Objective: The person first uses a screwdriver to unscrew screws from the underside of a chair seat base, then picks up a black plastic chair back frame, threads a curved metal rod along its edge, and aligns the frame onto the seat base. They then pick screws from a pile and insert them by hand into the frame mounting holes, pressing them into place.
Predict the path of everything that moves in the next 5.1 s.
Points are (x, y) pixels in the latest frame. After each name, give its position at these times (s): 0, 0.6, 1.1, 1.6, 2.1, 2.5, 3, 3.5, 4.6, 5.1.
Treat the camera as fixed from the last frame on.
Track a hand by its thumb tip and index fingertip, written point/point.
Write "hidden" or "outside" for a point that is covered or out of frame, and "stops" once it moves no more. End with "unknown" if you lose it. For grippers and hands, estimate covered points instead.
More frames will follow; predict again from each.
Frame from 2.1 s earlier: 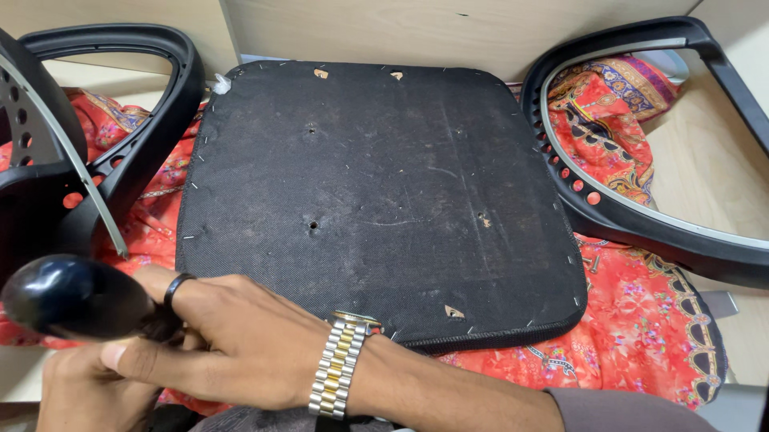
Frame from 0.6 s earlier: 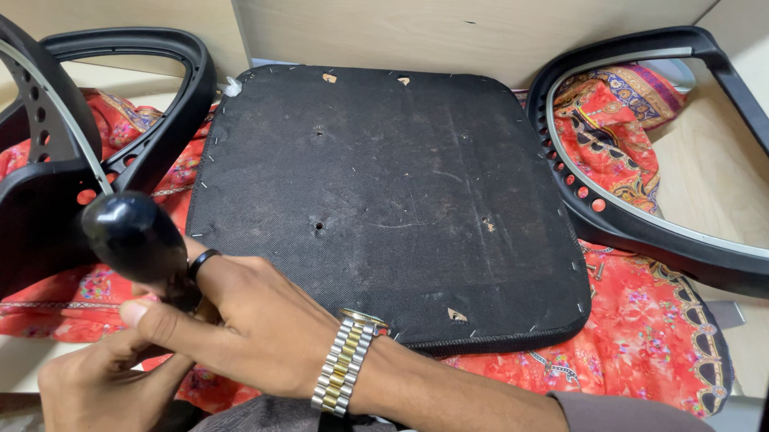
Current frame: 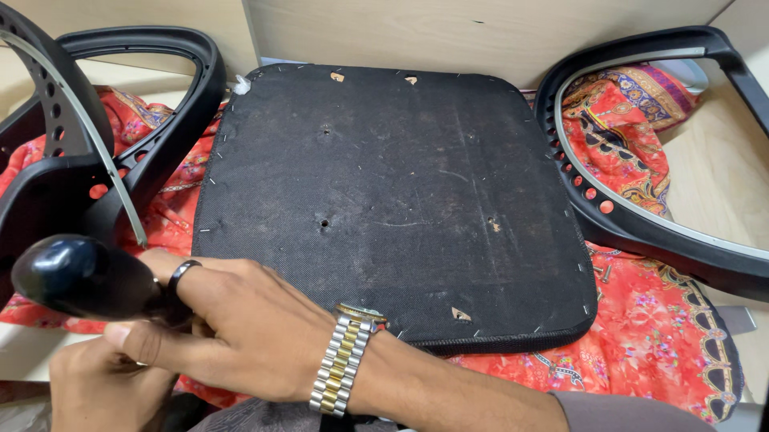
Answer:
black-handled screwdriver: (130, 294) (144, 279) (136, 286) (125, 287) (130, 286) (110, 301) (206, 255) (292, 223) (286, 281) (327, 275)
left hand: (180, 340)/(173, 320) (182, 339)/(166, 312) (183, 352)/(170, 332) (180, 342)/(164, 321) (191, 357)/(181, 323) (179, 348)/(169, 319) (194, 318)/(178, 290) (238, 296)/(232, 284) (261, 292)/(264, 274) (271, 287)/(277, 266)
right hand: (106, 336)/(157, 313) (131, 324)/(171, 315) (132, 328)/(175, 322) (116, 332)/(169, 313) (137, 335)/(170, 323) (106, 350)/(148, 304) (151, 268)/(182, 281) (252, 236)/(261, 255) (281, 296)/(278, 270) (314, 289)/(312, 283)

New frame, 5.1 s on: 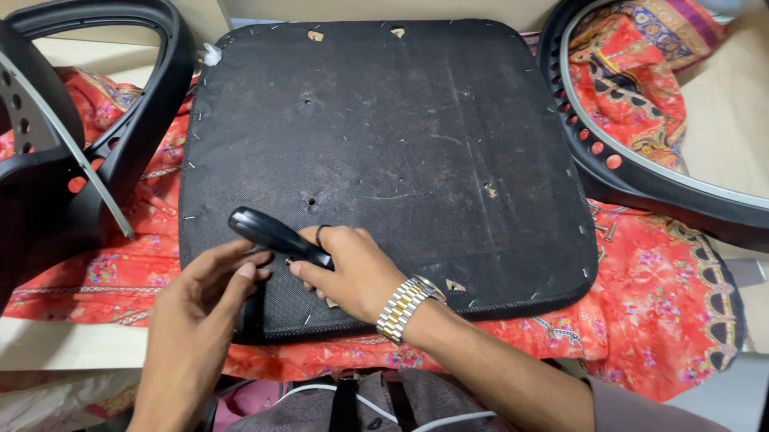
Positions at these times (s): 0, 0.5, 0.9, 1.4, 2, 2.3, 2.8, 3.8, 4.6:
black-handled screwdriver: (306, 251) (459, 212) (616, 189) (510, 227) (551, 199) (560, 146) (464, 194) (425, 190) (354, 161)
black fabric chair seat base: (382, 168) (382, 168) (382, 168) (386, 163) (393, 170) (396, 170) (398, 168) (377, 169) (377, 169)
left hand: (248, 267)/(255, 243) (365, 264)/(347, 211) (393, 257)/(366, 204) (472, 279)/(455, 226) (365, 259)/(340, 227) (370, 254)/(348, 221) (382, 239)/(345, 186) (403, 219)/(387, 186) (350, 199)/(322, 175)
right hand: (293, 267)/(293, 260) (443, 230)/(440, 222) (592, 197)/(594, 196) (514, 238)/(518, 216) (541, 207)/(553, 195) (546, 160)/(551, 129) (478, 221)/(471, 181) (585, 166)/(618, 165) (587, 158)/(609, 173)

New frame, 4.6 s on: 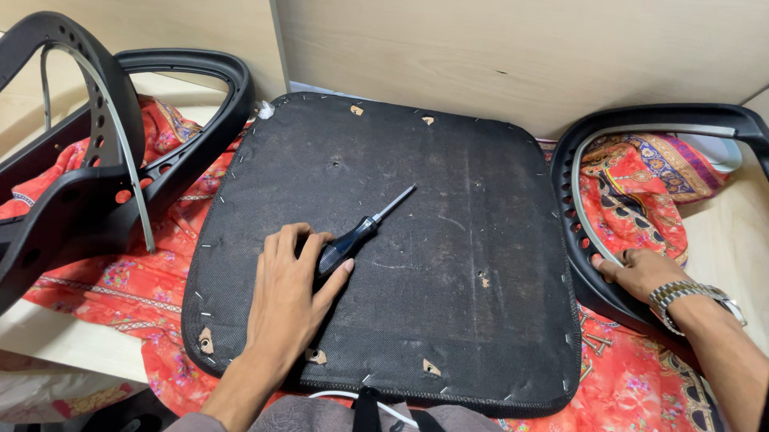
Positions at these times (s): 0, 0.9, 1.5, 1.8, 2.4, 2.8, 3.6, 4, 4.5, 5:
black-handled screwdriver: (361, 232) (315, 247) (301, 234) (302, 235) (303, 229) (298, 227) (294, 233) (289, 238) (289, 255) (478, 267)
black plastic chair frame with holes: (84, 178) (84, 178) (84, 178) (84, 178) (77, 166) (75, 170) (82, 168) (98, 180) (123, 185) (319, 251)
curved gray metal strip: (120, 132) (120, 132) (120, 132) (120, 132) (54, 108) (46, 107) (82, 116) (107, 119) (219, 134) (427, 215)
left hand: (349, 266)/(330, 239) (238, 233)/(227, 228) (129, 206)/(122, 195) (103, 166)/(40, 147) (68, 155)/(59, 155) (50, 150)/(74, 173) (111, 202)/(123, 198) (133, 216)/(134, 179) (212, 274)/(184, 175) (338, 368)/(374, 267)
right hand: (593, 262)/(615, 280) (336, 274)/(332, 233) (333, 268)/(330, 233) (334, 267)/(332, 233) (334, 264)/(331, 234) (333, 263)/(330, 233) (331, 263)/(329, 234) (329, 265)/(325, 236) (339, 271)/(339, 243) (469, 257)/(481, 242)

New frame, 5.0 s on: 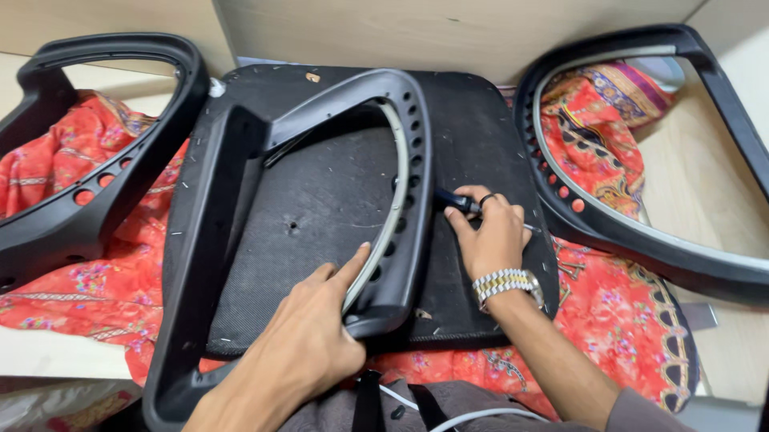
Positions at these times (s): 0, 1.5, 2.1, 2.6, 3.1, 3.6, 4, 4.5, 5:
black-handled screwdriver: (466, 205) (487, 174) (524, 177) stops
black plastic chair frame with holes: (306, 222) (301, 194) (324, 204) (319, 200) (320, 203) (320, 204) (330, 200) (273, 190) (252, 208)
curved gray metal strip: (402, 180) (386, 152) (393, 172) (401, 161) (434, 161) (525, 178) (571, 186) (541, 175) (521, 164)
left hand: (343, 333)/(362, 233) (372, 279)/(342, 242) (353, 273)/(344, 245) (336, 257)/(328, 247) (340, 273)/(332, 258) (388, 336)/(360, 238) (360, 296)/(349, 230) (286, 214)/(310, 187) (193, 250)/(234, 228)
right hand: (450, 213)/(459, 197) (488, 184)/(505, 191) (409, 166)/(434, 175) (410, 187)/(434, 170) (431, 159)/(419, 155) (536, 163)/(517, 161) (576, 175)/(558, 170) (554, 159)/(531, 154) (545, 131)/(517, 125)

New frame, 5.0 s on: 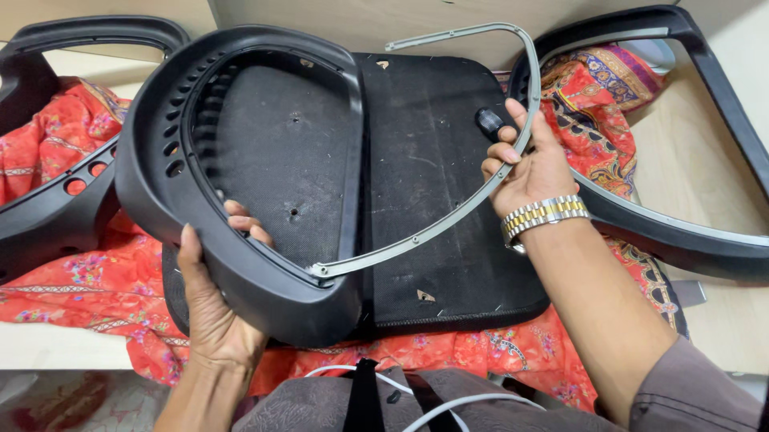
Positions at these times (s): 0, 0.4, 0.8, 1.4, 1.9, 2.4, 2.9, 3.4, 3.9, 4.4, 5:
black plastic chair frame with holes: (246, 186) (276, 165) (300, 180) (317, 191) (310, 189) (308, 189) (306, 189) (310, 191) (310, 193) (311, 189) (315, 187)
curved gray metal strip: (519, 144) (522, 69) (483, 61) (326, 127) (275, 142) (265, 168) (251, 172) (252, 177) (248, 184) (245, 179) (260, 177)
left hand: (188, 229)/(229, 208) (251, 204)/(295, 209) (272, 207)/(310, 219) (302, 232)/(284, 282) (314, 224)/(320, 243) (292, 216)/(313, 233) (278, 214)/(298, 234) (282, 207)/(292, 243) (272, 210)/(288, 244) (272, 206)/(296, 238) (279, 193)/(305, 230)
right hand: (543, 108)/(515, 104) outside outside/(461, 3) (333, 141)/(327, 113) (276, 152)/(281, 124) (257, 139)/(271, 109) (255, 162)/(255, 141) (289, 189)/(282, 183) (270, 204)/(267, 190) (256, 200)/(265, 212) (275, 177)/(276, 201)

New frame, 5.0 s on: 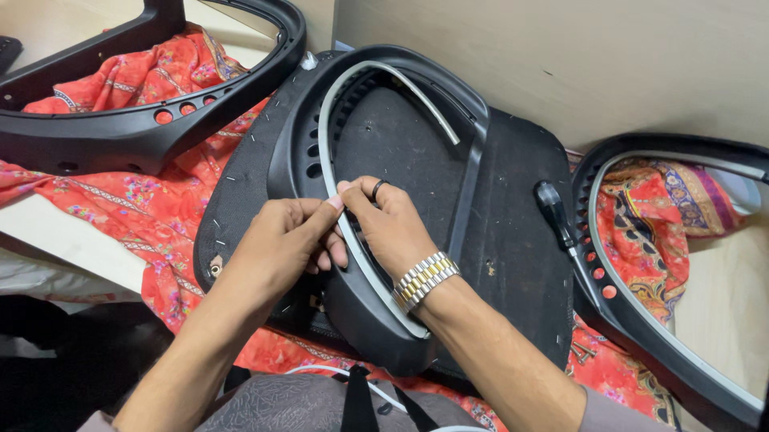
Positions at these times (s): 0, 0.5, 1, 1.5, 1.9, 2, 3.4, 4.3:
left hand: (340, 200)/(349, 240) (350, 202)/(354, 242) (362, 226)/(351, 266) (363, 229)/(337, 266) (358, 232)/(326, 264) (355, 234)/(326, 262) (356, 239)/(342, 276) (359, 236)/(323, 262)
right hand: (342, 185)/(334, 206) (350, 187)/(344, 208) (349, 201)/(350, 227) (348, 196)/(351, 222) (345, 195)/(361, 223) (342, 196)/(360, 223) (339, 202)/(353, 231) (350, 212)/(363, 226)

